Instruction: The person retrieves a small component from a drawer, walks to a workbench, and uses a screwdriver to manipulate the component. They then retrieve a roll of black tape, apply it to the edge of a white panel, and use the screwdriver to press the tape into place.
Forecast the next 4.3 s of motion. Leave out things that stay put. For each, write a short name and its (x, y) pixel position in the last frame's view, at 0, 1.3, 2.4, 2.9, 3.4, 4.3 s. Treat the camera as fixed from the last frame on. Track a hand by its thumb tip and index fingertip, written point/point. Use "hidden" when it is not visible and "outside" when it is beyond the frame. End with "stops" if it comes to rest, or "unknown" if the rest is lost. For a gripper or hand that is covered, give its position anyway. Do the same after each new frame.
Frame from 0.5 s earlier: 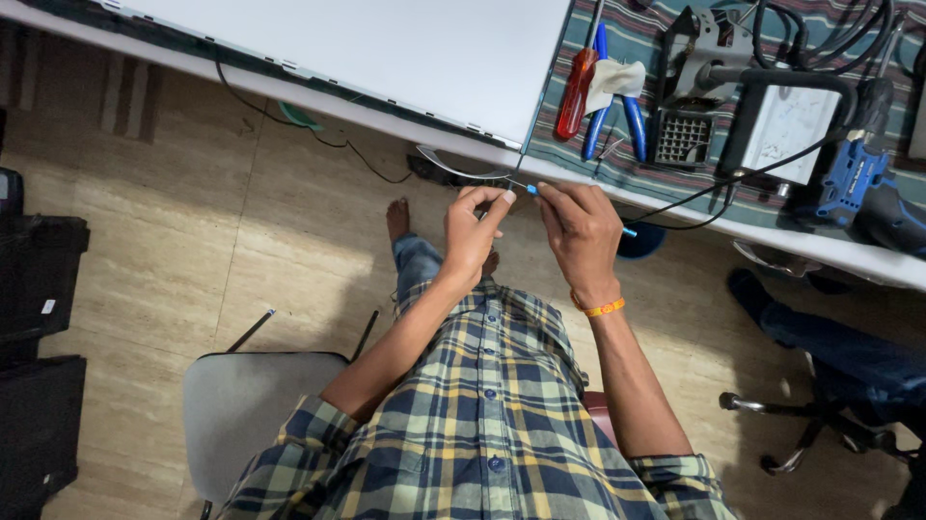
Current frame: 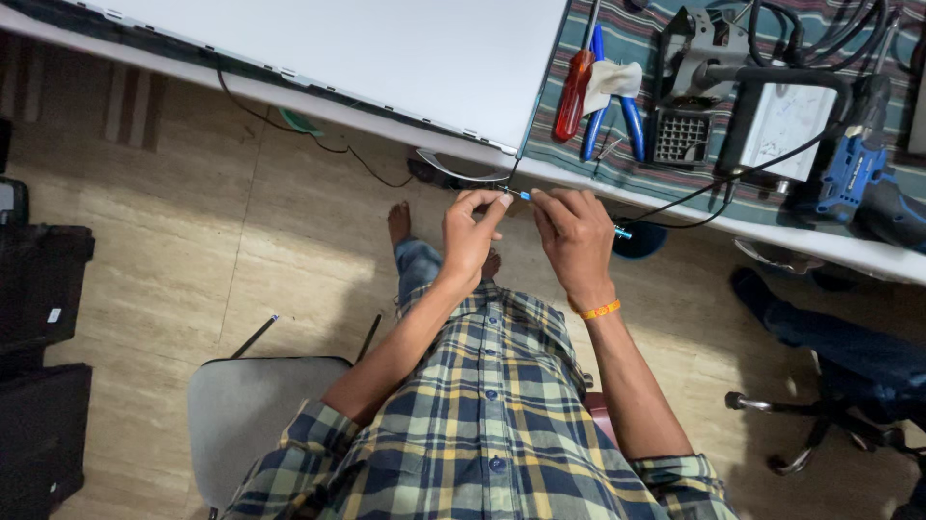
thin blue screwdriver: (570, 212) (635, 134) (547, 189) (574, 255) (597, 199) (590, 218)
roll of black tape: hidden (615, 95) (602, 63) stops
left hand: (507, 199)/(508, 199) (476, 195)/(480, 185) (503, 190)/(513, 182) stops
right hand: (535, 209)/(534, 191) (616, 137)/(633, 123) (510, 183)/(519, 182) (594, 222)/(585, 198) (556, 198)/(559, 186) (541, 203)/(551, 195)

